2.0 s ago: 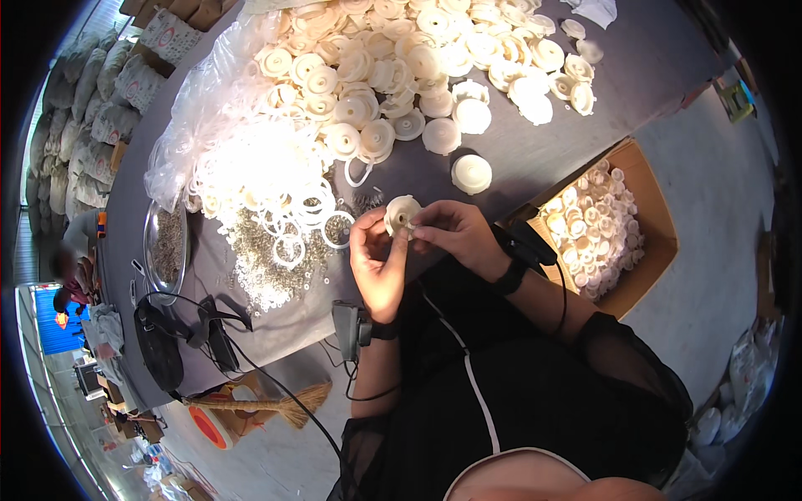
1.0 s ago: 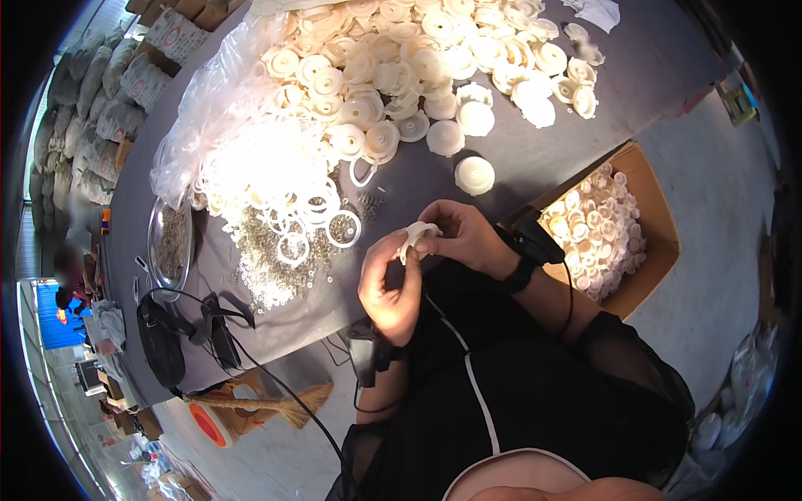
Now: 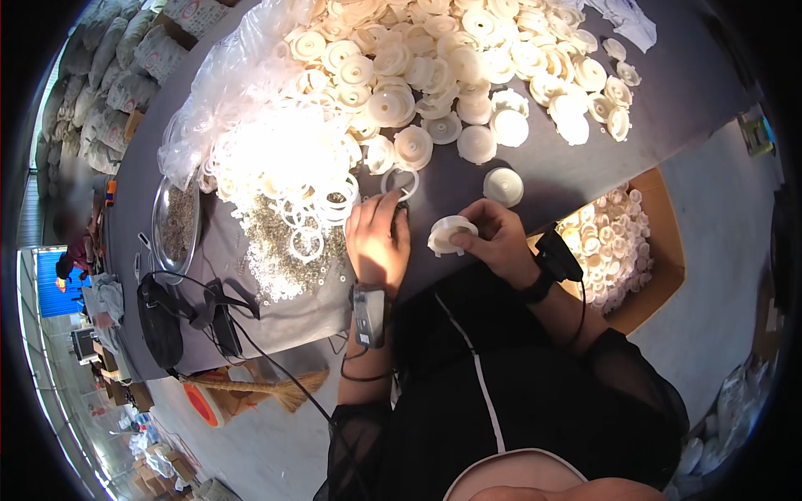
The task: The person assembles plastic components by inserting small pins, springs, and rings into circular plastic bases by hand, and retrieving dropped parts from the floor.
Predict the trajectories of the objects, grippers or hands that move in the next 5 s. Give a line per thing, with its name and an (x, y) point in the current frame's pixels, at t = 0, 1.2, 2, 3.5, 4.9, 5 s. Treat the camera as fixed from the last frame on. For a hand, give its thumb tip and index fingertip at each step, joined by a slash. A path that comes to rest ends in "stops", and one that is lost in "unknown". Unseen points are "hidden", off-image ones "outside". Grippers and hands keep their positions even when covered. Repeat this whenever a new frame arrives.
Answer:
cream round plastic base: (451, 234) (458, 235) (422, 292) (417, 313) (533, 160) (533, 160)
left hand: (399, 208)/(398, 199) (287, 297)/(284, 293) (328, 296)/(322, 295) (419, 330)/(412, 289) (425, 218)/(414, 197) (429, 224)/(419, 203)
right hand: (454, 237)/(460, 223) (456, 243)/(461, 227) (431, 288)/(431, 280) (428, 311)/(428, 299) (444, 168)/(432, 153) (435, 164)/(423, 149)

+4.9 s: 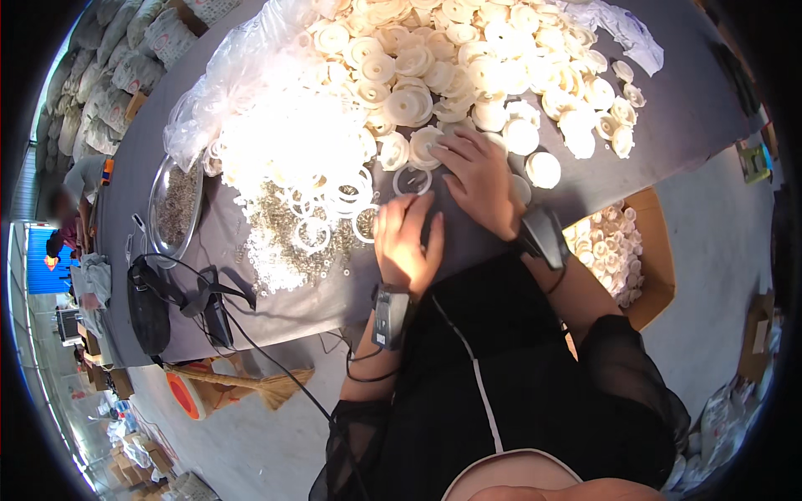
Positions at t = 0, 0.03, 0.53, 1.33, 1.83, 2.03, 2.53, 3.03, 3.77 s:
cream round plastic base: (393, 152) (393, 152) (401, 146) (319, 265) (317, 289) (308, 298) (276, 310) (277, 305) (399, 259)
cream round plastic base: (426, 148) (425, 147) (447, 181) (438, 179) stops
thin white plastic ring: (412, 180) (412, 180) (426, 195) (423, 188) (421, 179) stops
small white plastic pin: hidden hidden hidden hidden hidden hidden hidden (265, 263) (426, 247)
left hand: (434, 218)/(426, 196) (438, 223)/(430, 202) (408, 179)/(407, 154) (319, 290)/(314, 282) (319, 310)/(314, 304) (308, 320)/(307, 312) (290, 325)/(283, 321) (282, 326)/(279, 318) (376, 281)/(383, 267)
right hand: (456, 170)/(447, 154) (448, 166)/(438, 150) (464, 208)/(460, 198) (427, 183)/(416, 171) (372, 255)/(366, 247) (371, 246)/(365, 241) (284, 275)/(278, 270) (271, 266)/(266, 262) (435, 247)/(425, 238)

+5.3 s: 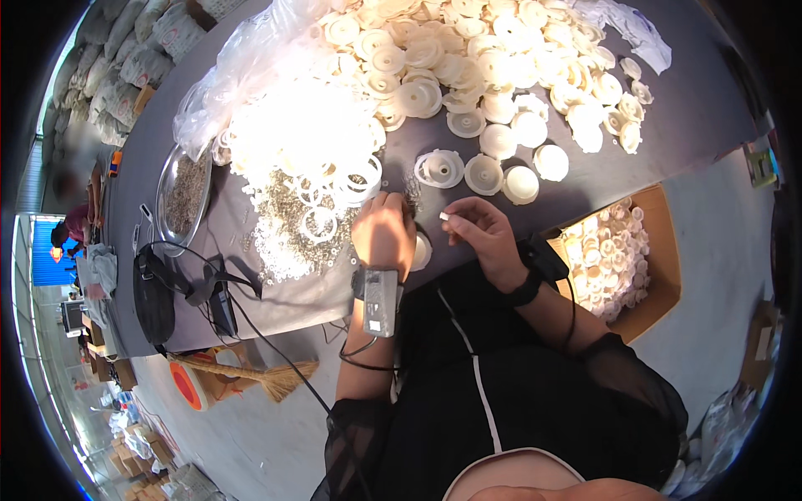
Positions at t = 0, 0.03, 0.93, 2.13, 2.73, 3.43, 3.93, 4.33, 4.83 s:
cream round plastic base: (419, 250) (419, 250) hidden hidden (410, 251) (390, 243) (419, 239) (427, 238) (431, 244)
small white plastic pin: (444, 217) (442, 216) (449, 207) (435, 247) (430, 256) (440, 243) (440, 230) (435, 242) hidden
small metal spring: hidden hidden hidden (427, 241) (429, 240) (431, 238) (432, 226) hidden hidden
left hand: (409, 213)/(403, 210) (407, 213)/(403, 209) (426, 212)/(420, 209) (427, 252)/(421, 239) (422, 257)/(393, 239) (396, 246)/(382, 236) (411, 244)/(406, 229) (416, 241)/(407, 229) (424, 258)/(413, 241)
right hand: (455, 219)/(450, 211) (453, 220)/(448, 210) (461, 208)/(453, 199) (445, 250)/(434, 243) (439, 260)/(429, 248) (450, 249)/(441, 239) (452, 236)/(442, 226) (444, 256)/(435, 245) (445, 252)/(445, 224)

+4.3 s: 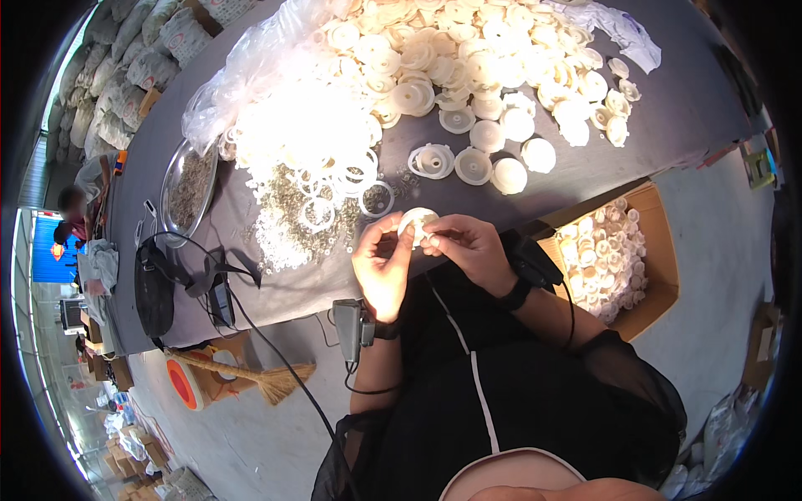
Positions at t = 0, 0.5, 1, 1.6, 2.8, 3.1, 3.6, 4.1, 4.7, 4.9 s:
cream round plastic base: (419, 227) (423, 232) (428, 239) (420, 248) (426, 284) (427, 284) (427, 272) (442, 254) (436, 213) (435, 201)
left hand: (408, 229)/(400, 218) (415, 244)/(405, 227) (415, 256)/(404, 234) (349, 253)/(345, 251) (420, 306)/(415, 261) (423, 304)/(417, 279) (422, 291)/(412, 257) (413, 269)/(413, 250) (421, 217)/(411, 199) (414, 224)/(401, 201)
right hand: (435, 243)/(426, 232) (436, 239)/(435, 213) (431, 242)/(427, 225) (426, 251)/(423, 236) (439, 279)/(432, 271) (439, 277)/(433, 271) (435, 270)/(430, 264) (439, 267)/(442, 251) (462, 203)/(462, 181) (462, 167)/(461, 148)

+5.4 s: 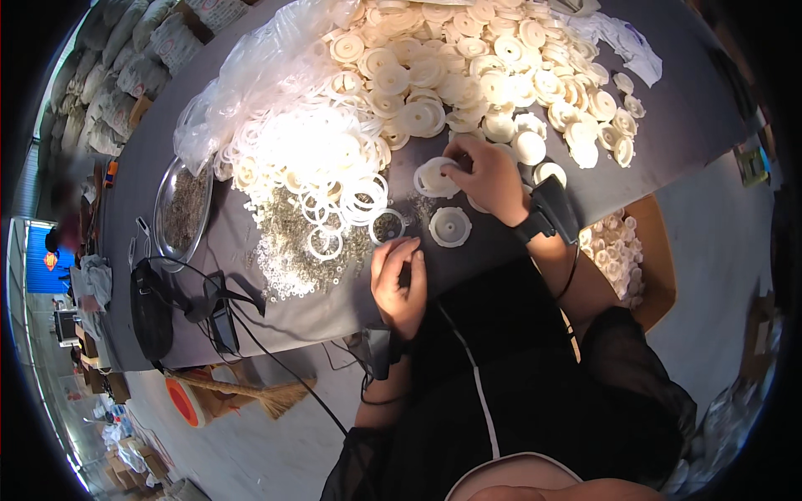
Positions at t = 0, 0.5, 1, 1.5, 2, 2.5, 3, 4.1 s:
cream round plastic base: (439, 177) (408, 251) (354, 287) (350, 294) (288, 331) (322, 315) (326, 308) (376, 283)
left hand: (419, 254)/(414, 236) (398, 275)/(397, 262) (363, 305)/(353, 296) (353, 310)/(347, 304) (287, 349)/(290, 346) (317, 327)/(318, 326) (324, 323)/(323, 321) (374, 305)/(369, 289)
right hand: (445, 175)/(450, 160) (423, 219)/(421, 220) (419, 207)/(414, 199) (388, 230)/(378, 223) (334, 287)/(329, 284) (296, 263)/(285, 257) (269, 220)/(269, 213) (397, 286)/(389, 278)

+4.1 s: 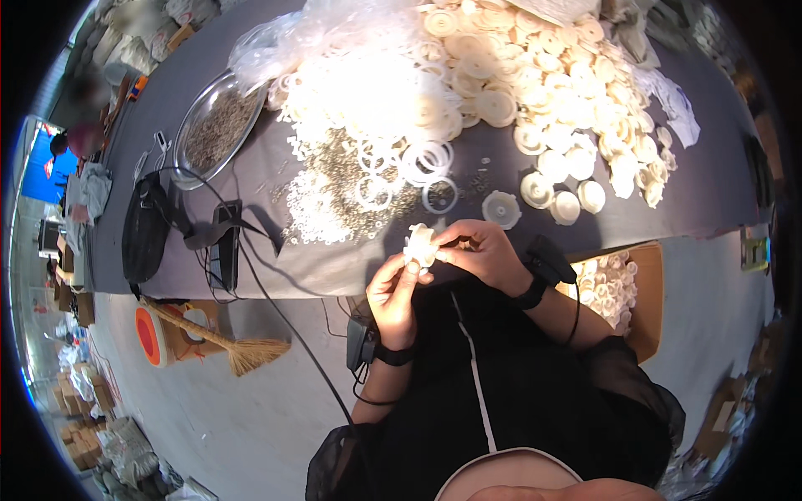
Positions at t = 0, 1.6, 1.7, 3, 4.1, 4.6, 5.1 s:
cream round plastic base: (420, 245) (497, 207) (497, 207) (454, 223) (462, 225) stops
small white plastic pin: (435, 250) (516, 210) (519, 208) (459, 233) (476, 236) stops
left hand: (411, 267)/(410, 250) (503, 171)/(514, 163) (503, 171)/(514, 162) (444, 230)/(433, 213) (459, 235)/(448, 220) (466, 242)/(460, 221) (462, 247)/(456, 224)
right hand: (441, 253)/(434, 244) (521, 218)/(522, 208) (524, 216)/(524, 206) (469, 236)/(463, 227) (487, 239)/(482, 233) (488, 243)/(483, 235) (492, 244)/(486, 235)

